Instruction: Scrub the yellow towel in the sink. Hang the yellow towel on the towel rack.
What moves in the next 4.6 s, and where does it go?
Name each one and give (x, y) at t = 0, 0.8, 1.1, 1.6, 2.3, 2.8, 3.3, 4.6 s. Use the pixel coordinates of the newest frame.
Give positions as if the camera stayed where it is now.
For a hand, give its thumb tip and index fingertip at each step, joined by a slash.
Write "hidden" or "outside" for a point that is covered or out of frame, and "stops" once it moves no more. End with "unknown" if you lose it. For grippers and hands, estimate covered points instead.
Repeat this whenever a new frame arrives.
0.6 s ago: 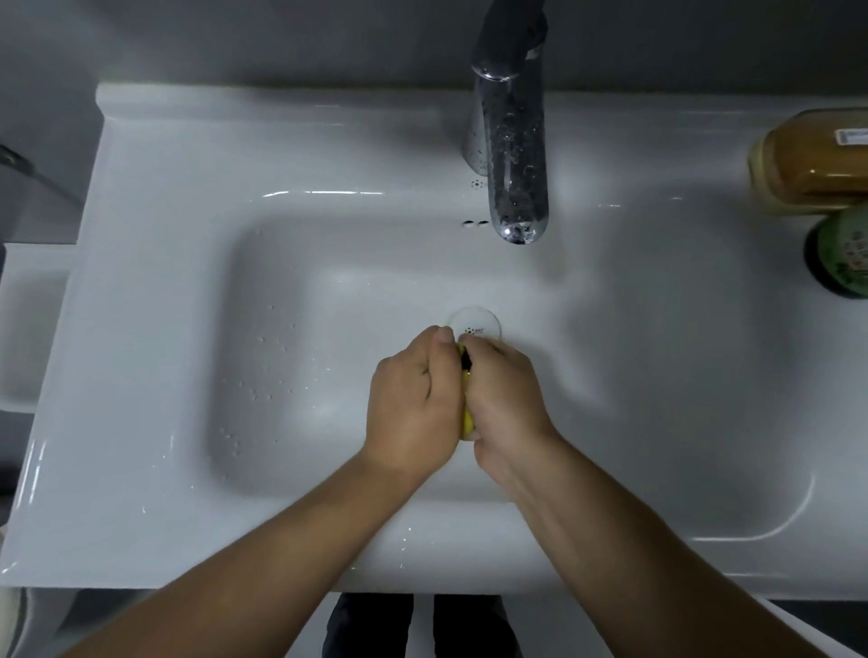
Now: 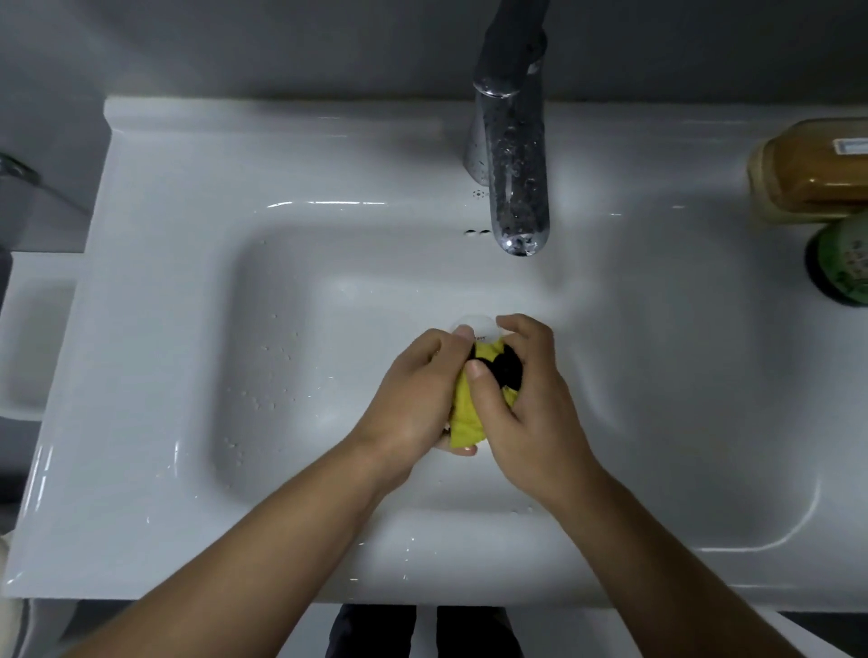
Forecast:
yellow towel with black trim: (481, 393) (463, 404) (488, 381) (460, 369) (461, 414) (473, 372) hidden hidden
left hand: (472, 321)/(487, 369) (452, 347)/(443, 398) (459, 360)/(454, 304) (445, 347)/(450, 350) (443, 307)/(454, 361) (445, 304)/(448, 338) unknown
right hand: (478, 361)/(489, 319) (458, 335)/(445, 385) (491, 355)/(501, 325) (457, 390)/(458, 335) (462, 324)/(465, 354) (490, 317)/(468, 326) unknown

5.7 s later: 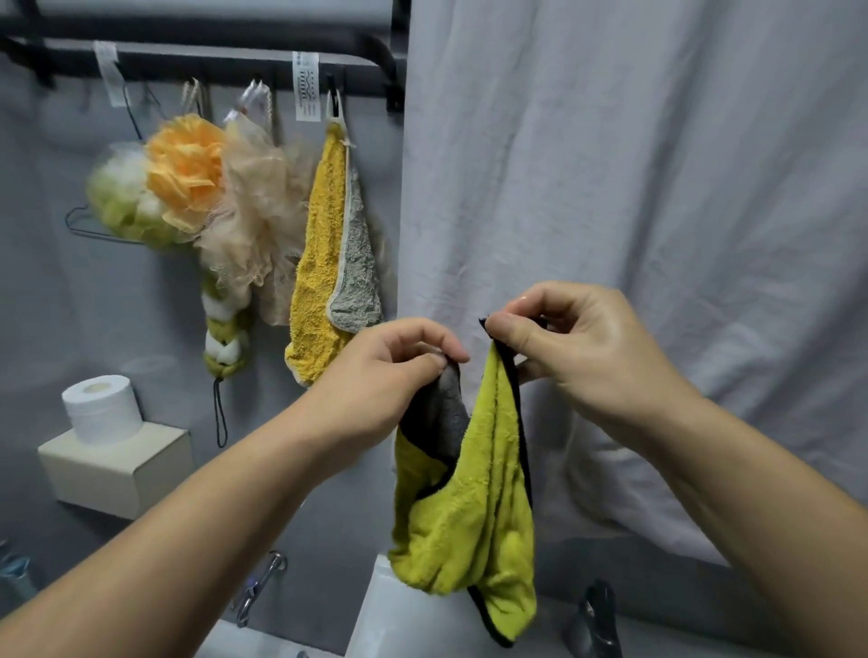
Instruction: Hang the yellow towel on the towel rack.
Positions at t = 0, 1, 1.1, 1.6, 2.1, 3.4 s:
yellow towel with black trim: (468, 495) (327, 334) (326, 310) (288, 283) (313, 260) (324, 270)
left hand: (438, 362)/(465, 368) (350, 188)/(355, 186) (338, 177)/(337, 170) (315, 120)/(316, 114) (325, 98)/(324, 83) (330, 99)/(334, 113)
right hand: (486, 322)/(496, 332) (355, 163)/(343, 134) (348, 155)/(336, 121) (320, 111)/(315, 102) (339, 93)/(333, 79) (345, 102)/(338, 106)

